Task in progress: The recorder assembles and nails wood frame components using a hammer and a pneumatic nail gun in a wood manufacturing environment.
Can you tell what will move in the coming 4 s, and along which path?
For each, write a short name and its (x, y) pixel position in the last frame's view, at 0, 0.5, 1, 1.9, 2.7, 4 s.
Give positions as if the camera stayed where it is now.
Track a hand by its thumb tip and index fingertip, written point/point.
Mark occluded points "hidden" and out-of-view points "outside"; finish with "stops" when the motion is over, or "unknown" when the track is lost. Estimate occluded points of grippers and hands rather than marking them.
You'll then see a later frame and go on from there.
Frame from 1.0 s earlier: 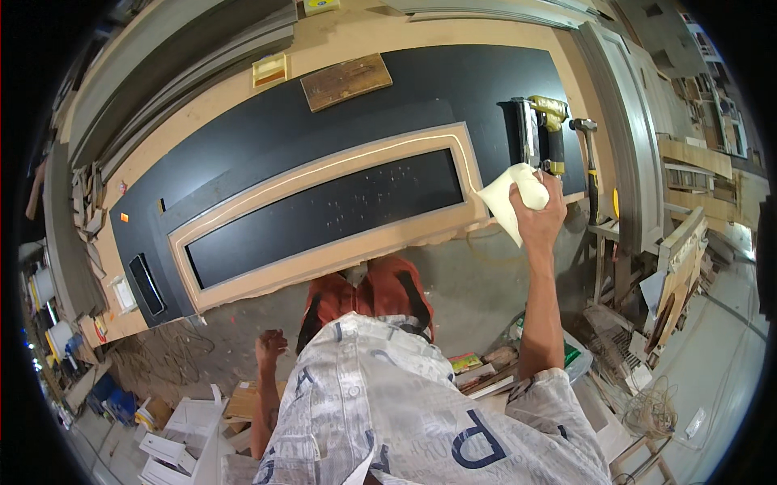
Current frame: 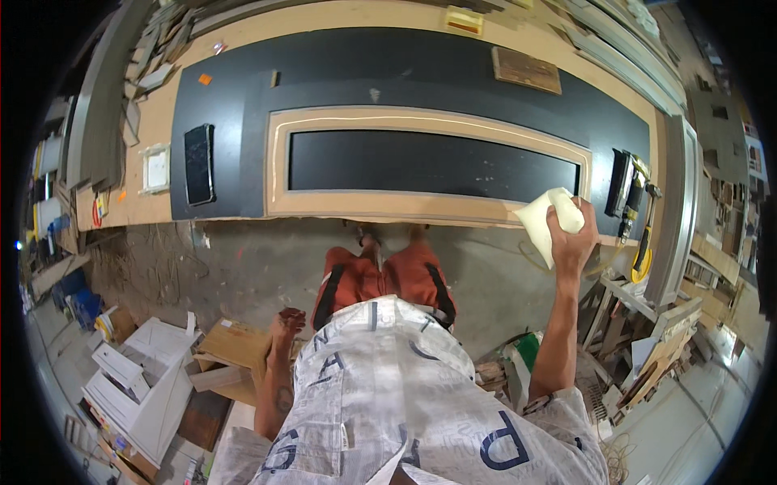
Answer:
white plastic glue bag: (545, 221) (488, 202) (415, 188) (305, 170) (315, 123) (161, 166)
left hand: (301, 313)/(301, 313) (304, 335)/(307, 334) (311, 344)/(315, 340) (335, 347)/(338, 343) (327, 340)/(331, 341) (145, 172)/(150, 162)
right hand: (553, 209)/(569, 198) (490, 188)/(507, 172) (410, 174)/(426, 157) (291, 160)/(300, 136) (303, 109)/(317, 85) (165, 128)/(162, 156)

